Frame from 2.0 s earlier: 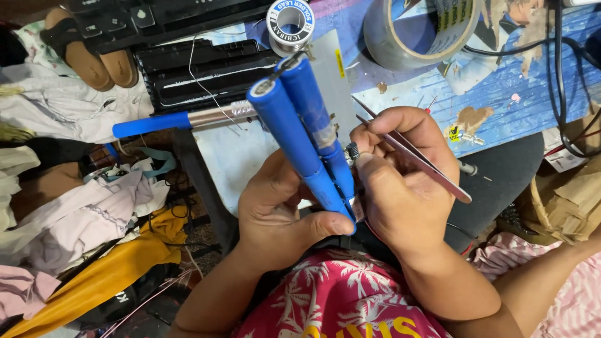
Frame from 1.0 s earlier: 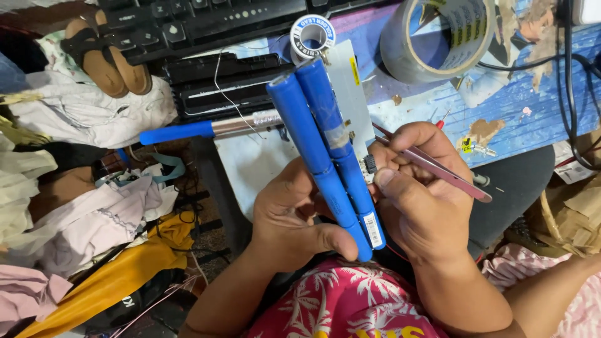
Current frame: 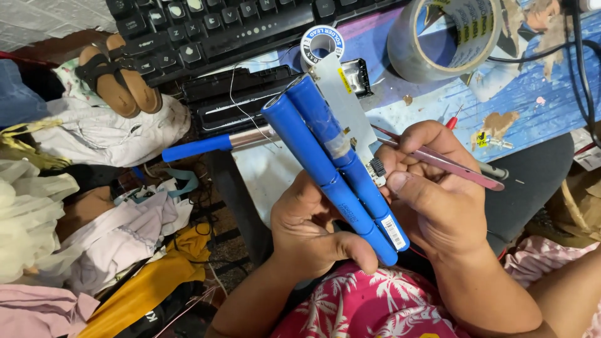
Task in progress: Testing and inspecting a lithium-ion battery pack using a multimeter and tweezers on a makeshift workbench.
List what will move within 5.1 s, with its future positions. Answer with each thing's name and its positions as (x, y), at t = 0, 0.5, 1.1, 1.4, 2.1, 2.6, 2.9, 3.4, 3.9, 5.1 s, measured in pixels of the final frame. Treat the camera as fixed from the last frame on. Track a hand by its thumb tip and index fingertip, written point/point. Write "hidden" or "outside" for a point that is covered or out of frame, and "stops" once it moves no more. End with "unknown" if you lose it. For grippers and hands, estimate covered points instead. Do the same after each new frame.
blue battery pack with circuit board: (340, 167) (338, 176) (331, 174) (327, 173) (328, 173) (330, 173) (331, 172) (313, 180) (351, 167) (370, 166)
pink metal tweezers: (439, 161) (433, 159) (427, 160) (426, 160) (426, 161) (429, 162) (427, 162) (461, 209) (450, 222) (454, 216)
left hand: (371, 268)/(354, 176) (377, 269)/(350, 169) (375, 272)/(334, 167) (371, 274)/(327, 151) (363, 268)/(322, 146) (361, 269)/(320, 147) (359, 270)/(325, 150) (349, 238)/(335, 191) (357, 190)/(352, 137) (371, 184)/(368, 130)
right hand: (395, 179)/(405, 150) (392, 178)/(399, 152) (386, 182)/(400, 155) (385, 183)/(397, 154) (384, 183)/(398, 156) (385, 184)/(399, 159) (385, 184)/(396, 162) (430, 215)/(423, 184) (420, 222)/(409, 204) (419, 214)/(412, 209)

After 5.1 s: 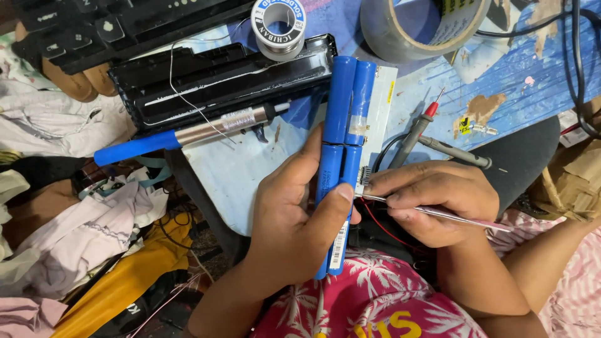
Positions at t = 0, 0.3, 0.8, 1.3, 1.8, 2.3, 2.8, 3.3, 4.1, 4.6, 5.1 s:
pink metal tweezers: (437, 213) (436, 213) (433, 209) (433, 211) (436, 209) (436, 209) (434, 210) (434, 210) (435, 206) (432, 209) (446, 190)
right hand: (399, 212)/(392, 205) (398, 211)/(390, 204) (395, 206)/(390, 199) (395, 210)/(388, 203) (399, 209)/(391, 203) (399, 210)/(391, 204) (397, 209)/(390, 204) (397, 209)/(390, 204) (400, 204)/(391, 200) (397, 209)/(391, 200) (414, 197)/(418, 173)

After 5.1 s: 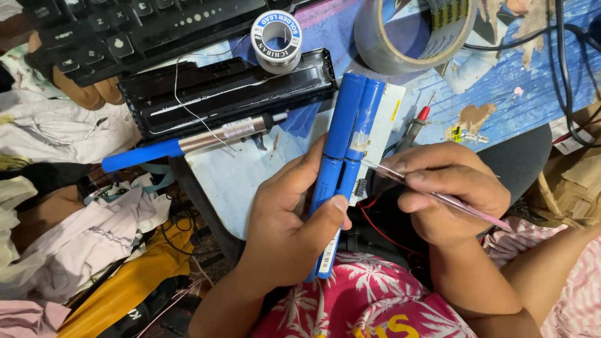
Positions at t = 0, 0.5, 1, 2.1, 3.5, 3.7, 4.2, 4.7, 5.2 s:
pink metal tweezers: (437, 195) (444, 185) (445, 184) (443, 185) (443, 184) (444, 184) (442, 185) (447, 179) (447, 179)
right hand: (406, 202)/(410, 179) (411, 188)/(410, 171) (410, 187)/(410, 172) (410, 187)/(407, 173) (410, 187)/(408, 173) (411, 186)/(409, 172) (408, 187)/(407, 173) (415, 179)/(413, 168) (412, 178)/(413, 167)

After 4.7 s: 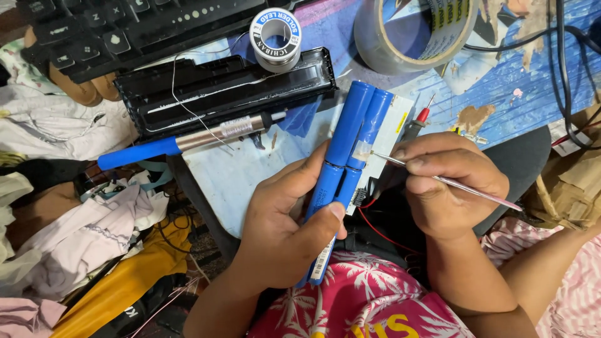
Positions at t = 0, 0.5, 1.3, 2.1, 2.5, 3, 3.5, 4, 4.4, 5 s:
pink metal tweezers: (447, 180) (446, 180) (450, 186) (451, 193) (446, 192) stops
left hand: (337, 205)/(342, 136) (338, 205)/(343, 134) (340, 209)/(348, 144) (339, 213)/(347, 146) (342, 212)/(349, 148) (347, 212)/(350, 147) stops
right hand: (414, 180)/(413, 168) (411, 178)/(413, 167) (422, 187)/(420, 177) (429, 199)/(425, 182) (421, 196)/(421, 182) (419, 196)/(412, 183) (419, 194)/(415, 180) (420, 195)/(414, 180) (422, 194)/(420, 180) (421, 192)/(419, 178)

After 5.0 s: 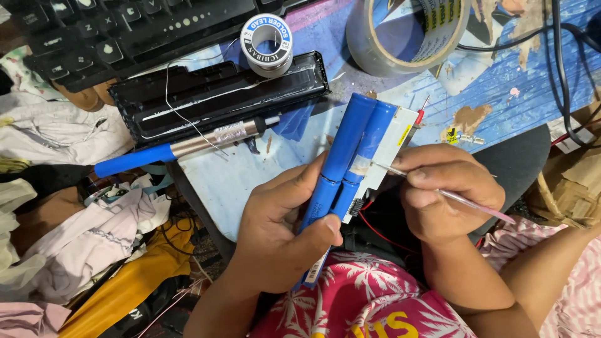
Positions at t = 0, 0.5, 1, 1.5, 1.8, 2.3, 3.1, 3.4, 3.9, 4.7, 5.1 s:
blue battery pack with circuit board: (341, 187) (346, 189) (348, 191) (348, 192) (349, 193) (350, 194) (352, 195) (352, 193) (350, 192) (345, 185) (340, 182)
pink metal tweezers: (442, 192) (461, 173) (466, 169) (466, 170) (471, 168) (469, 171) (470, 173) (463, 181) (467, 176) (457, 184) (444, 182)
right hand: (416, 195)/(414, 180) (442, 174)/(446, 157) (445, 170)/(448, 155) (445, 170)/(448, 155) (452, 168)/(451, 152) (451, 171)/(451, 156) (452, 174)/(453, 159) (444, 180)/(444, 166) (450, 177)/(447, 163) (419, 181)/(440, 165) (388, 172)/(429, 161)

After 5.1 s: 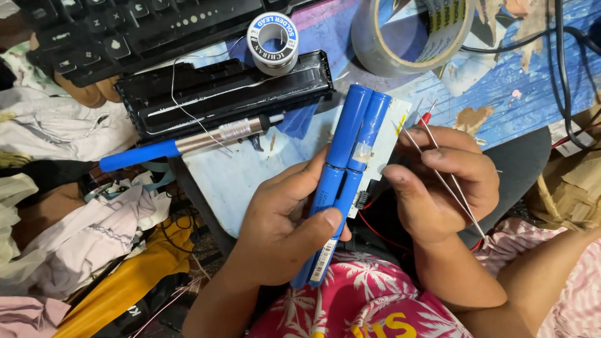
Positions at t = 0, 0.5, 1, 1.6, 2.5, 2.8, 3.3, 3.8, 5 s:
blue battery pack with circuit board: (344, 180) (344, 180) (345, 180) (347, 183) (349, 183) (352, 181) (318, 171) (327, 170) (303, 184)
pink metal tweezers: (447, 181) (446, 181) (448, 182) (449, 182) (451, 184) (481, 186) (500, 209) outside (483, 128)
left hand: (336, 208)/(347, 141) (337, 209)/(344, 140) (338, 210)/(345, 142) (341, 216)/(349, 148) (341, 213)/(346, 145) (338, 210)/(338, 144) (310, 192)/(327, 159) (307, 185)/(320, 153) (451, 186)/(443, 187)
right hand: (391, 171)/(433, 160) (389, 170)/(431, 159) (390, 171)/(431, 159) (389, 171)/(431, 159) (398, 173)/(430, 161) (467, 188)/(467, 160) (479, 182)/(484, 162) (589, 152)/outside (473, 168)/(464, 164)

